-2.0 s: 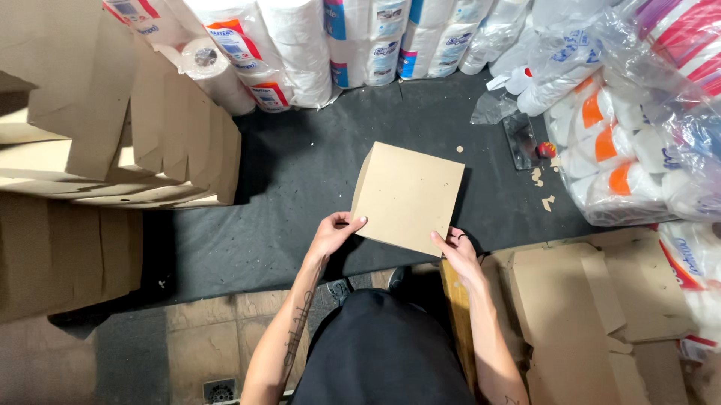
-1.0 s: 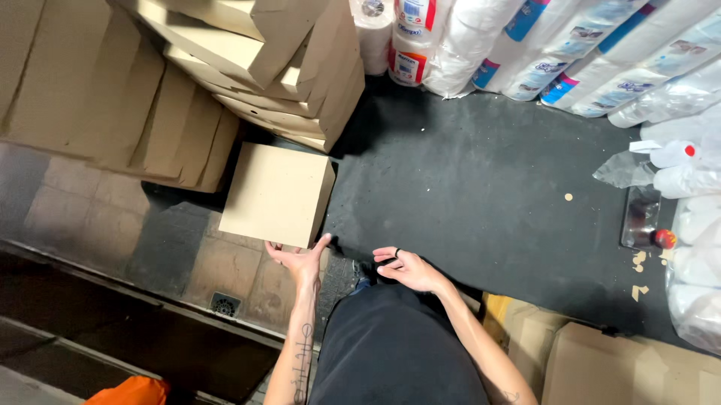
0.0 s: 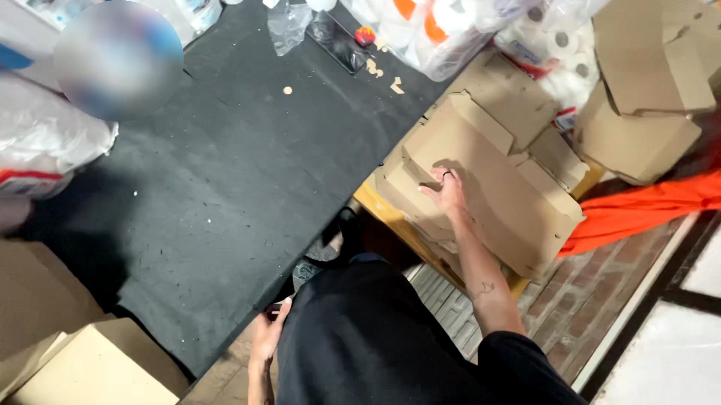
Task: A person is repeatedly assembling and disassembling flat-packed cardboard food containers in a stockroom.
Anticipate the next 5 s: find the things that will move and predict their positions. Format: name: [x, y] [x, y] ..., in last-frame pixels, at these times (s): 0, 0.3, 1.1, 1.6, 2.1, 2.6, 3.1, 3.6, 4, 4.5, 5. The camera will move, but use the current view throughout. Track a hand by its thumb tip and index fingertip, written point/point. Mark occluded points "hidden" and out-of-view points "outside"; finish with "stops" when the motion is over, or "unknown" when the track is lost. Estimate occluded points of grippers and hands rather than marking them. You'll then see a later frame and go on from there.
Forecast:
brown cardboard food box: [496, 186] [514, 186] [578, 154] [595, 149] [223, 209] [256, 180] [242, 186] [233, 181] [216, 184] [205, 186] [219, 204]
left hand: [287, 299]/[288, 303] [314, 289]/[310, 296] [337, 253]/[331, 240] [330, 268]/[327, 256] [315, 288]/[311, 272] [292, 213]/[291, 208] [302, 201]/[296, 193] [300, 208]/[284, 201] [208, 251]/[207, 243] [227, 228]/[218, 227] [161, 242]/[170, 206]
right hand: [421, 188]/[432, 174] [442, 185]/[445, 176] [537, 208]/[535, 214] [452, 220]/[456, 208] [258, 254]/[225, 231] [344, 190]/[338, 180] [316, 195]/[312, 191] [318, 180]/[309, 177] [282, 228]/[266, 211] [244, 211]/[256, 212] [290, 241]/[294, 242]

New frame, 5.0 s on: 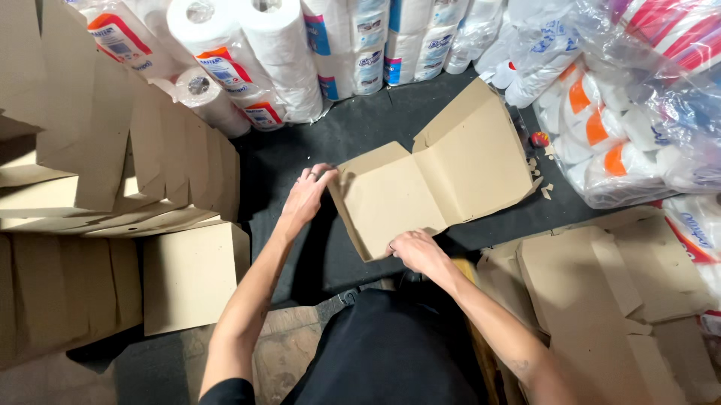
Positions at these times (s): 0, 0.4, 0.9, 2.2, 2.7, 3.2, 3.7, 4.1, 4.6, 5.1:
brown cardboard food box: [434, 180] [434, 187] [395, 157] [417, 176] [409, 171] [405, 146] stops
left hand: [313, 195]/[337, 175] [374, 200]/[376, 198] [428, 219]/[425, 214] [390, 211]/[385, 219] [386, 214]/[383, 215] [356, 240]/[357, 237] [369, 246]/[374, 231] [372, 219]/[368, 220] [368, 235]/[368, 214] [338, 215]/[332, 215]
right hand: [394, 253]/[396, 257] [448, 263]/[445, 263] [473, 253]/[481, 244] [421, 227]/[422, 228] [404, 219]/[399, 202] [419, 211]/[408, 189] [433, 253]/[436, 256] [428, 238]/[429, 234] [423, 235]/[425, 223] [419, 235]/[418, 226]

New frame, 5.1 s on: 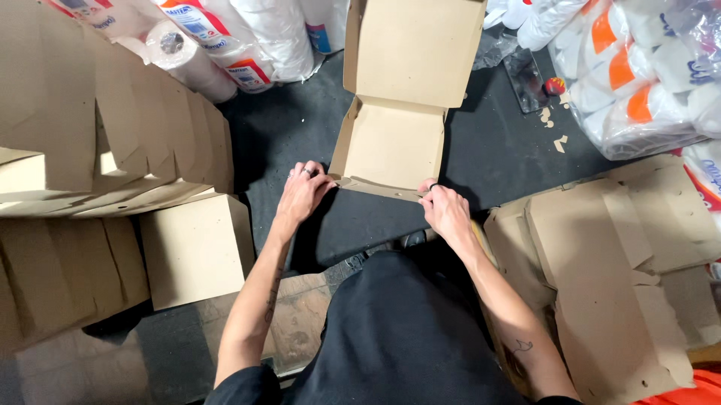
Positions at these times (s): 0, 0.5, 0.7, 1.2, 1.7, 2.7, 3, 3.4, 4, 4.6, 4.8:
brown cardboard food box: [401, 106] [397, 107] [397, 109] [397, 137] [392, 155] [176, 252] stops
brown cardboard food box: [597, 281] [597, 281] [597, 281] [597, 281] [597, 281] [597, 281] [597, 281] [597, 281] [638, 299] [710, 234] [542, 150]
left hand: [335, 186]/[329, 185] [343, 190]/[343, 189] [343, 193]/[345, 187] [341, 189]/[344, 183] [361, 182]/[339, 174] [240, 294]/[180, 328] [237, 273]/[192, 312] [396, 245]/[397, 241] [433, 246]/[430, 241] [430, 246]/[423, 245] [422, 248]/[421, 246]
right hand: [422, 202]/[420, 192] [426, 207]/[424, 190] [422, 177]/[435, 157] [451, 142]/[453, 130] [429, 178]/[448, 169] [244, 291]/[230, 272] [337, 261]/[329, 249] [506, 238]/[515, 233] [597, 274]/[592, 271] [578, 299]/[594, 307] [456, 230]/[440, 222]

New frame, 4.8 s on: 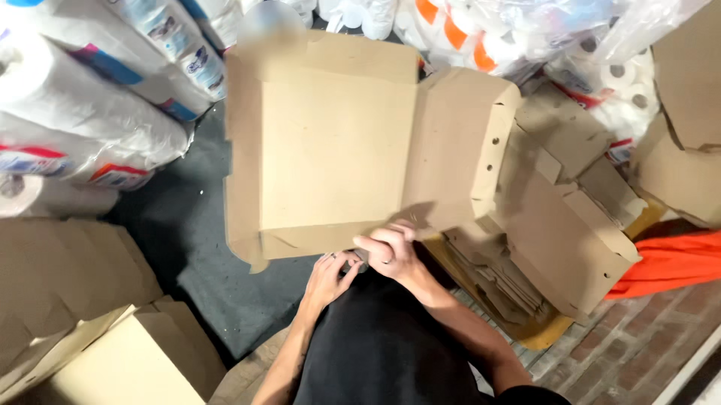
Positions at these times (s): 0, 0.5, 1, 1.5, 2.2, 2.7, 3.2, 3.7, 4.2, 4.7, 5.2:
brown cardboard food box: [389, 152] [274, 188] [274, 189] [279, 172] [253, 178] [263, 175] [280, 181] [315, 175] [297, 152] stops
left hand: [360, 264]/[357, 262] [307, 237]/[309, 225] [318, 214]/[314, 214] [316, 247]/[290, 229] [270, 245]/[272, 240] [271, 246]/[269, 246] [216, 236]/[221, 221] [317, 230]/[306, 219] [359, 194]/[355, 192] [358, 193]/[354, 194] [300, 219]/[302, 207]
right hand: [375, 237]/[355, 240] [355, 226]/[339, 197] [337, 206]/[332, 192] [338, 184]/[328, 179] [287, 221]/[301, 222] [289, 221]/[303, 223] [334, 232]/[339, 238] [388, 184]/[386, 179] [415, 203]/[411, 200] [394, 195]/[393, 191] [421, 194]/[418, 175]

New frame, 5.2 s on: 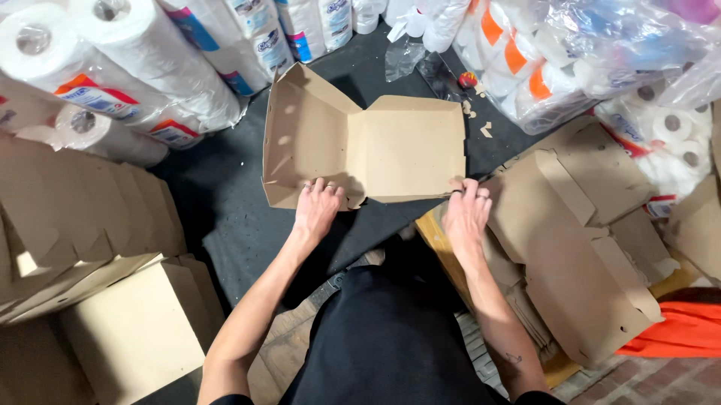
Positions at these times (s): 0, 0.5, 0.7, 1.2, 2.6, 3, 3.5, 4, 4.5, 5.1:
brown cardboard food box: [356, 146] [349, 156] [345, 157] [339, 152] [346, 133] [344, 132] [343, 132] [343, 132] [340, 134] [343, 179]
left hand: [332, 210]/[336, 198] [331, 205]/[331, 210] [332, 205]/[334, 212] [310, 231]/[313, 206] [323, 219]/[319, 218] [290, 227]/[293, 226] [307, 221]/[306, 218] [305, 223]/[300, 216] [305, 225]/[305, 222] [263, 208]/[294, 207]
right hand: [453, 209]/[454, 190] [369, 209]/[372, 208] [362, 205]/[361, 200] [351, 198]/[342, 188] [371, 224]/[369, 210] [381, 218]/[379, 217] [381, 219]/[377, 216] [381, 220]/[379, 205] [371, 145]/[387, 122] [418, 174]/[409, 178]

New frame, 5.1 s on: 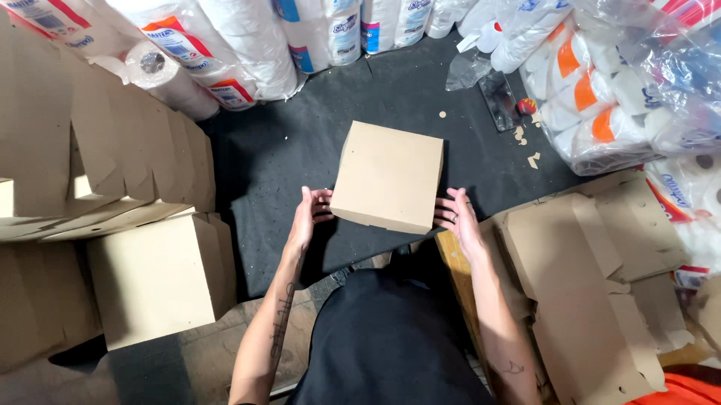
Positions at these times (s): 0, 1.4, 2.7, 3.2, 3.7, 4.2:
brown cardboard food box: [388, 177] [127, 290] [251, 243] stops
brown cardboard food box: [577, 295] [577, 295] [611, 304] outside [618, 210] [407, 155]
left hand: [304, 187]/[331, 193] [152, 334]/[118, 362] [406, 254]/[403, 256] [410, 254]/[406, 256] [411, 264]/[411, 265] [384, 268]/[379, 263]
right hand: [463, 189]/[449, 191] [305, 302]/[299, 288] [545, 278]/[540, 277] outside [496, 261]/[476, 253] [391, 231]/[369, 213]

